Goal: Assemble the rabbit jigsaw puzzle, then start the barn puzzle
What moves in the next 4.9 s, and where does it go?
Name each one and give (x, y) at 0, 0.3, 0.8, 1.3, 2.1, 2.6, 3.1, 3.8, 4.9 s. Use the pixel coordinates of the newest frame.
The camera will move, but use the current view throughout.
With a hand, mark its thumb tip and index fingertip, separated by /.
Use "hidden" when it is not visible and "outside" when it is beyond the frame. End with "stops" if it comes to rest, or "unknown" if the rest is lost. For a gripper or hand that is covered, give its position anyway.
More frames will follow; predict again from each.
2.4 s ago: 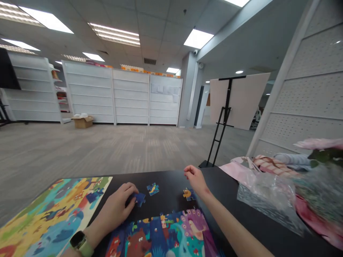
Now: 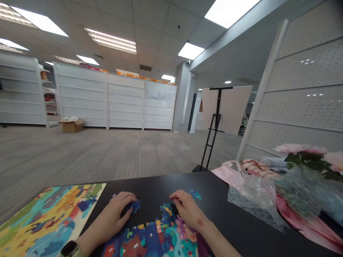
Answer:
blue puzzle piece with yellow stripe: (167, 211) (164, 211) (156, 212) (155, 210) (153, 212) (153, 211) (152, 203) stops
left hand: (131, 208)/(138, 204) (131, 209)/(138, 205) (130, 210)/(139, 205) (130, 210)/(139, 206) (130, 212)/(140, 208) (146, 251)/(163, 230) (147, 242)/(158, 223) (114, 194)/(117, 187) (131, 209)/(136, 199)
right hand: (175, 201)/(169, 202) (168, 216)/(167, 207) (163, 207)/(152, 206) (161, 217)/(154, 211) (162, 218)/(157, 221) (181, 203)/(172, 206) (193, 198)/(187, 189) (187, 201)/(181, 195) (196, 196)/(194, 186)

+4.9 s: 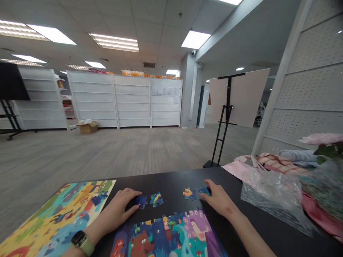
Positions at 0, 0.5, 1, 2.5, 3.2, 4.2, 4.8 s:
blue puzzle piece with yellow stripe: (156, 200) (156, 200) (154, 199) (145, 193) stops
puzzle piece with orange owl: (189, 193) (189, 193) (189, 193) (188, 196) (188, 197) (168, 218) (154, 213)
blue and teal edge puzzle piece: (204, 191) (192, 195) (196, 192) (167, 210) stops
left hand: (138, 205)/(143, 195) (155, 246)/(166, 219) (157, 226)/(163, 209) (163, 235)/(169, 220) (133, 197)/(142, 191) (162, 211)/(159, 202) (153, 204)/(153, 202)
right hand: (205, 194)/(203, 183) (195, 198)/(187, 190) (202, 196)/(197, 192) (196, 201)/(187, 194) (189, 202)/(184, 189) (169, 221)/(167, 215) (172, 207)/(175, 214)

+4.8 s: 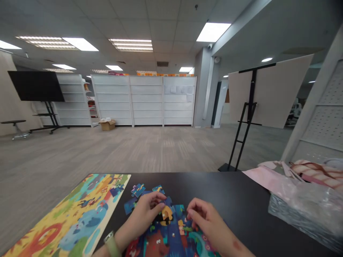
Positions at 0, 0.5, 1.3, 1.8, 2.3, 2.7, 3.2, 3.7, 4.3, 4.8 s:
blue puzzle piece with yellow stripe: (159, 190) (159, 190) (159, 190) (161, 194) (160, 195) (170, 201) (192, 211) (190, 212) (193, 214) (193, 214)
blue puzzle piece with pink spots: (138, 190) (138, 190) (138, 190) (138, 190) (138, 190) (138, 190) (138, 190) (138, 190) (136, 189) (164, 203)
left hand: (166, 204)/(166, 202) (164, 207)/(167, 204) (164, 210)/(167, 210) (158, 199)/(162, 194) (156, 200)/(159, 189) (163, 209)/(169, 196) (176, 239)/(187, 220) (181, 243)/(190, 220) (137, 192)/(139, 182) (166, 206)/(165, 196)
right hand: (186, 210)/(189, 218) (187, 215)/(187, 220) (187, 217)/(186, 222) (189, 212)/(187, 215) (191, 208)/(189, 211) (189, 207)/(184, 203) (195, 207)/(190, 203) (194, 210)/(188, 205) (196, 201)/(191, 200) (191, 208)/(187, 197)

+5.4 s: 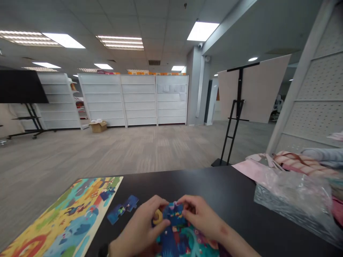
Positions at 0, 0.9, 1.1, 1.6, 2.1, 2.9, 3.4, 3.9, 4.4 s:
dark blue corner puzzle piece: (131, 203) (132, 204) (132, 204) (132, 204) (132, 203) (132, 204) (146, 199) (172, 220) (197, 190)
blue puzzle piece with pink spots: (175, 210) (195, 202) (194, 200) (195, 206) (197, 198) (193, 205) stops
left hand: (165, 220)/(168, 210) (129, 210)/(138, 195) (130, 210)/(139, 196) (130, 210)/(139, 196) (130, 210)/(139, 197) (130, 210)/(139, 197) (146, 192)/(144, 191) (171, 222)/(166, 220) (104, 227)/(117, 210)
right hand: (185, 213)/(176, 209) (201, 200)/(192, 196) (199, 193)/(191, 185) (196, 196)/(186, 190) (197, 188)/(194, 178) (197, 205)/(186, 193) (194, 199)/(186, 196) (173, 233)/(163, 216) (196, 190)/(192, 188)

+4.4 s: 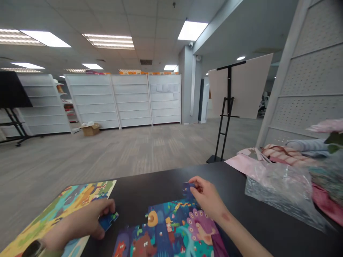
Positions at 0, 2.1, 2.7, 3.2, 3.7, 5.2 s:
dark blue corner puzzle piece: (188, 189) (243, 223) (223, 222) (205, 221) hidden hidden
blue corner puzzle piece with green leaves: (108, 221) (51, 181) hidden hidden hidden (125, 217)
dark blue edge puzzle piece with small leaves: (97, 202) (97, 202) (96, 202) (96, 202) (139, 218) (140, 225)
left hand: (97, 235)/(111, 215) (48, 185)/(41, 181) (93, 186)/(92, 188) (104, 204)/(101, 200) (137, 219)/(140, 209) (130, 212)/(132, 204)
right hand: (191, 188)/(187, 187) (229, 208)/(227, 184) unknown

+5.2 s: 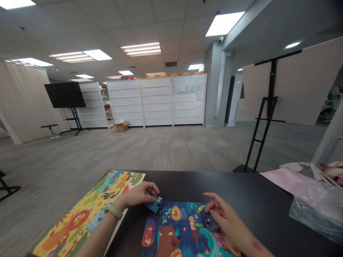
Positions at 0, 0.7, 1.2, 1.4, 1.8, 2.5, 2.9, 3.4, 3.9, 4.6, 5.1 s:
dark blue corner puzzle piece: hidden hidden (201, 225) (194, 214) (180, 200) (155, 210) (155, 210) (154, 208) (156, 207) (157, 209) (153, 213)
blue corner puzzle piece with green leaves: (154, 205) (153, 205) (179, 223) (194, 233) (221, 198) (224, 209) (228, 206) (225, 208) stops
left hand: (157, 202)/(158, 195) (157, 204)/(158, 195) (199, 238)/(190, 226) (196, 226)/(183, 220) (180, 201)/(178, 191) (154, 208)/(151, 202) (154, 209)/(152, 203) (154, 206)/(153, 203) (155, 205)/(154, 205) (153, 209)/(154, 202) (158, 210)/(162, 205)
right hand: (209, 211)/(202, 196) (208, 212)/(202, 196) (208, 244)/(193, 204) (202, 238)/(196, 210) (219, 201)/(215, 193) (227, 204)/(228, 202) (227, 198)/(223, 193) (226, 205)/(220, 200) (228, 210)/(219, 201) (227, 213)/(220, 207) (225, 211)/(221, 209)

